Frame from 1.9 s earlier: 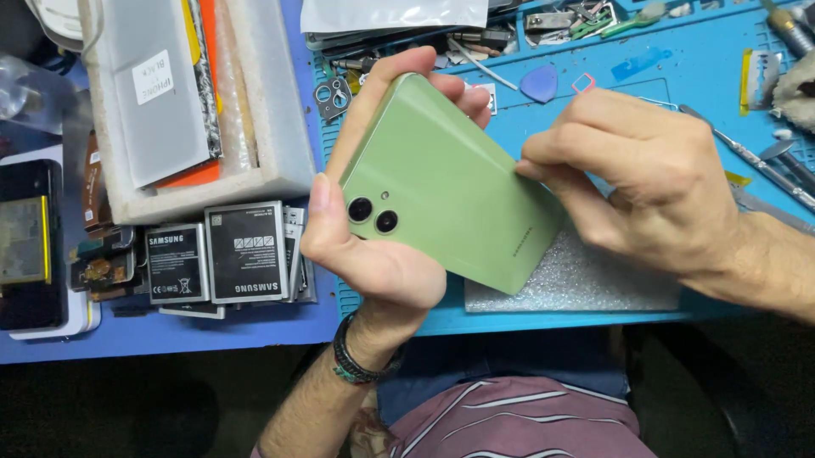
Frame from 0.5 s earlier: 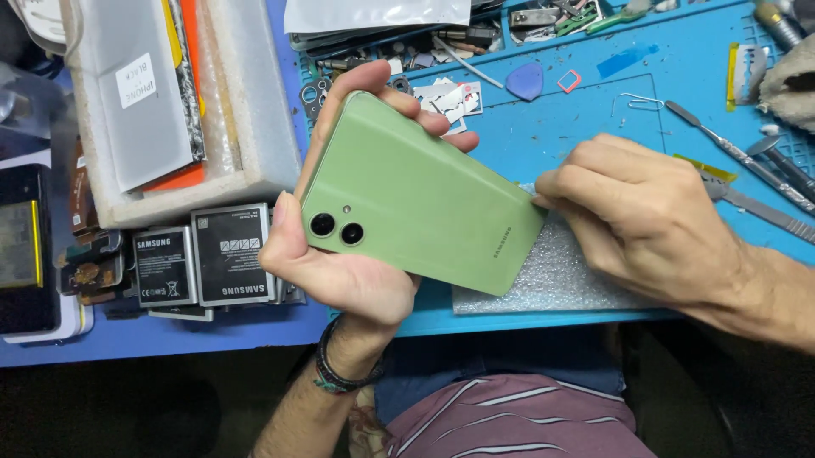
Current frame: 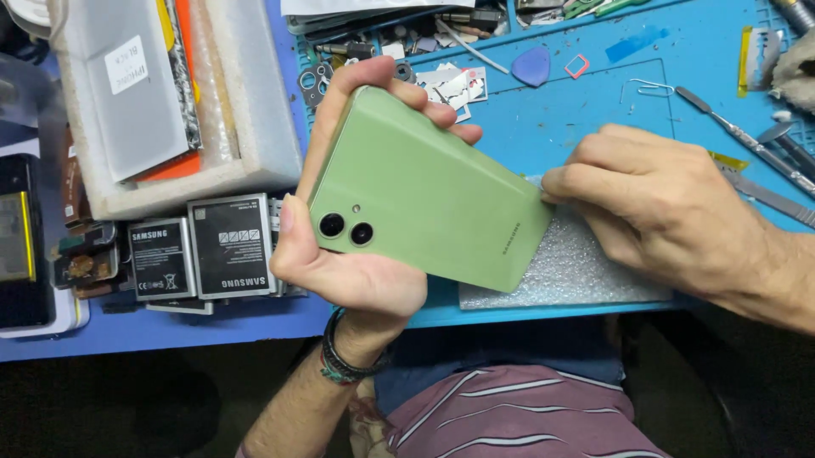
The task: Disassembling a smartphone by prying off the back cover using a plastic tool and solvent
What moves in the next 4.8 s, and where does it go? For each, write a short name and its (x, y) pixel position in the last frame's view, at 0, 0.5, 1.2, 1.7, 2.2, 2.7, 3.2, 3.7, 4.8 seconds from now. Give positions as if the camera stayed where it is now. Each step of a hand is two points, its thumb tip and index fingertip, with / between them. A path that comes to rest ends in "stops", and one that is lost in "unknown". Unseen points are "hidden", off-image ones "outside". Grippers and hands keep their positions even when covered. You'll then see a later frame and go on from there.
green Samsung smartphone: (427, 193) (426, 190) (419, 207) (433, 213) (424, 220) (423, 227) (463, 227) (572, 228) (574, 337)
black plastic pry tool: hidden hidden hidden hidden hidden (514, 96) (642, 66) outside (681, 260)
left hand: (291, 198)/(390, 67) (285, 180)/(381, 61) (284, 207)/(380, 79) (295, 195)/(399, 80) (279, 210)/(399, 81) (291, 223)/(428, 93) (334, 210)/(492, 12) (426, 315)/(632, 35) (516, 318)/(649, 331)
right hand: (569, 185)/(550, 188) (567, 190)/(564, 191) (593, 194)/(569, 205) (530, 162)/(524, 170) (467, 111)/(473, 127) (469, 82)/(476, 110) (506, 31)/(525, 52) (708, 20)/(693, 38) (653, 266)/(644, 272)

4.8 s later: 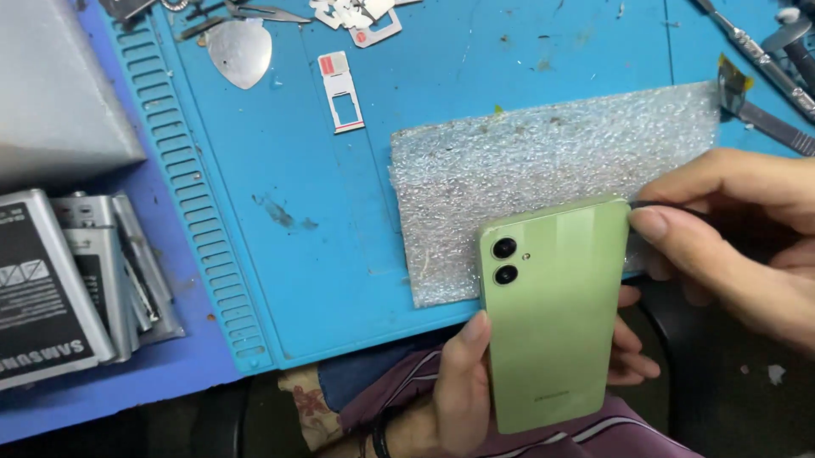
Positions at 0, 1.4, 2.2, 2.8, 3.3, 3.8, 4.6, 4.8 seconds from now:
black plastic pry tool: (675, 207) (701, 190) (699, 202) (701, 215) (695, 214) (695, 193) (688, 191) (684, 185)
left hand: (485, 307)/(630, 292) (469, 302)/(643, 321) (473, 299)/(643, 333) (461, 300)/(635, 330) (466, 301)/(635, 327) (463, 294)/(631, 323) (464, 278)/(626, 332) (455, 288)/(625, 319)
right hand: (642, 219)/(628, 226) (641, 213)/(643, 232) (634, 215)/(637, 247) (642, 217)/(642, 260) (633, 215)/(620, 249) (646, 205)/(631, 243) (622, 205)/(625, 238) (627, 188)/(612, 223)

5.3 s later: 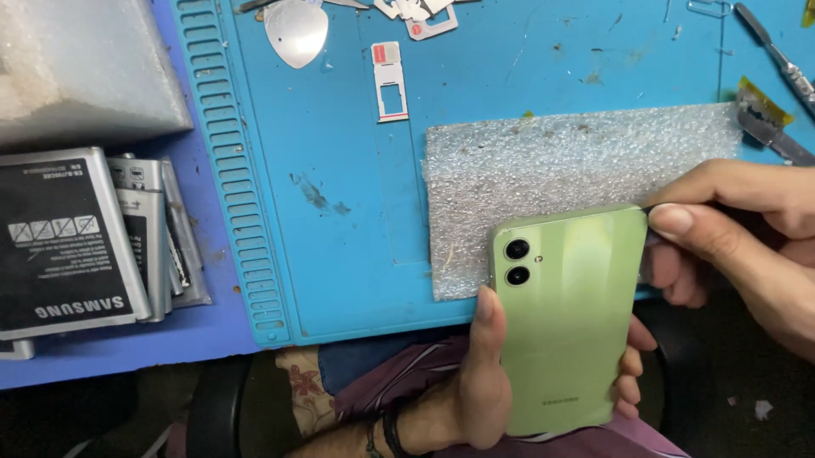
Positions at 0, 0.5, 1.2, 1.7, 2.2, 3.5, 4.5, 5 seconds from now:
green Samsung smartphone: (565, 321) (560, 320) (560, 321) (562, 323) (563, 325) (549, 323) (547, 330) (552, 333)
black plastic pry tool: (723, 212) (712, 203) (718, 206) (726, 203) (726, 201) (759, 234) (737, 257) (745, 251)
left hand: (478, 291)/(640, 343) (476, 285)/(635, 341) (479, 269)/(629, 351) (482, 270)/(634, 357) (484, 268)/(630, 363) (475, 294)/(592, 373) (482, 277)/(609, 364) (480, 280)/(612, 377)
right hand: (658, 206)/(634, 240) (645, 197)/(634, 245) (654, 203)/(632, 231) (662, 195)/(641, 237) (662, 190)/(646, 234) (688, 226)/(670, 254) (661, 242)/(652, 264) (666, 232)/(658, 265)

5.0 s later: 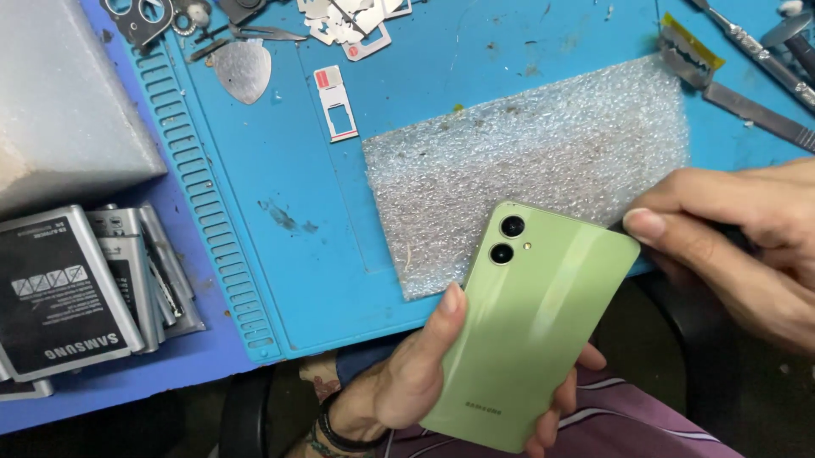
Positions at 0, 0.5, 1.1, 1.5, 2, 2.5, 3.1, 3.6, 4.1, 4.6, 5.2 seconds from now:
black plastic pry tool: (707, 224) (699, 225) (691, 226) (632, 236) hidden hidden hidden hidden hidden (594, 220) hidden
left hand: (452, 281)/(595, 362) (456, 278)/(593, 367) (460, 277)/(594, 370) (467, 284)/(586, 366) (468, 287)/(584, 367) (470, 289)/(584, 365) (472, 281)/(593, 371) (474, 285)/(586, 369) stops
right hand: (628, 213)/(628, 246) (624, 214)/(626, 252) (626, 210)/(623, 241) (629, 242)/(697, 241) (605, 247)/(661, 258) (601, 248)/(677, 256) (593, 241)/(635, 250) (590, 239)/(639, 243) (592, 238)/(605, 244) (604, 222)/(597, 229) (633, 229)/(644, 242)

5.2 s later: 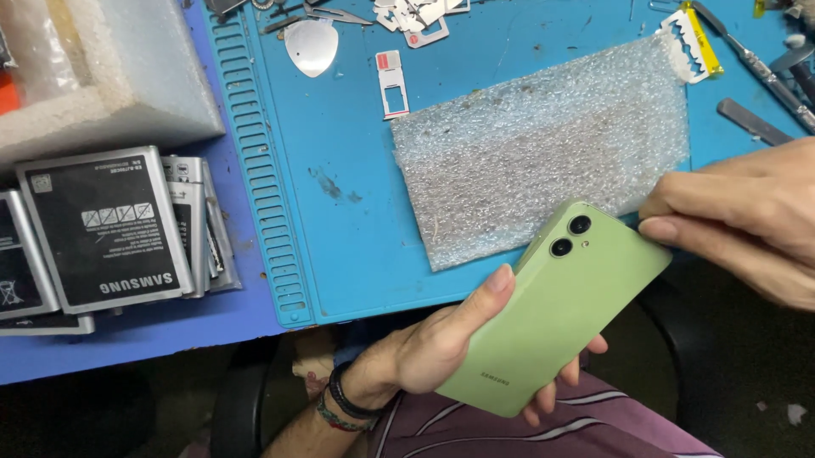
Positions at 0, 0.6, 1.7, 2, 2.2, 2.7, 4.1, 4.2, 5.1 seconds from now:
black plastic pry tool: hidden hidden hidden (688, 206) (621, 213) hidden hidden hidden (615, 206)
right hand: (648, 226)/(656, 241) (624, 237)/(637, 242) (621, 233)/(614, 228) (622, 205)/(624, 221) (631, 212)/(627, 219) (626, 219)/(609, 220) (617, 216)/(610, 220) (620, 210)/(619, 220) (621, 216)/(613, 207)

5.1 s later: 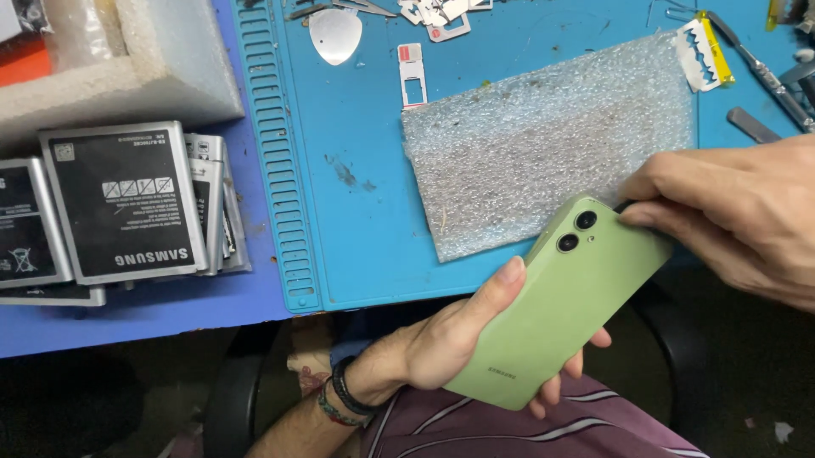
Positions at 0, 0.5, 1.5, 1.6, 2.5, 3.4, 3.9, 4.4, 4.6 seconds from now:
green Samsung smartphone: (560, 303) (557, 304) (470, 133) (351, 83) outside (406, 153) (403, 169) (436, 166) outside
black plastic pry tool: (624, 206) (662, 193) outside (696, 145) (607, 161) (642, 128) (646, 126) (637, 131) (629, 138)
left hand: (513, 257)/(599, 342) (514, 257)/(602, 344) (58, 348)/outside (32, 185)/outside (98, 74)/outside (243, 371)/outside (264, 355)/outside (289, 412)/outside outside
right hand: (629, 216)/(621, 208) (616, 212)/(621, 220) (756, 102)/(749, 96) (635, 103)/(632, 105) (539, 145)/(537, 196) (592, 102)/(569, 156) (594, 102)/(575, 156) (592, 102)/(568, 151) (578, 112)/(564, 161)

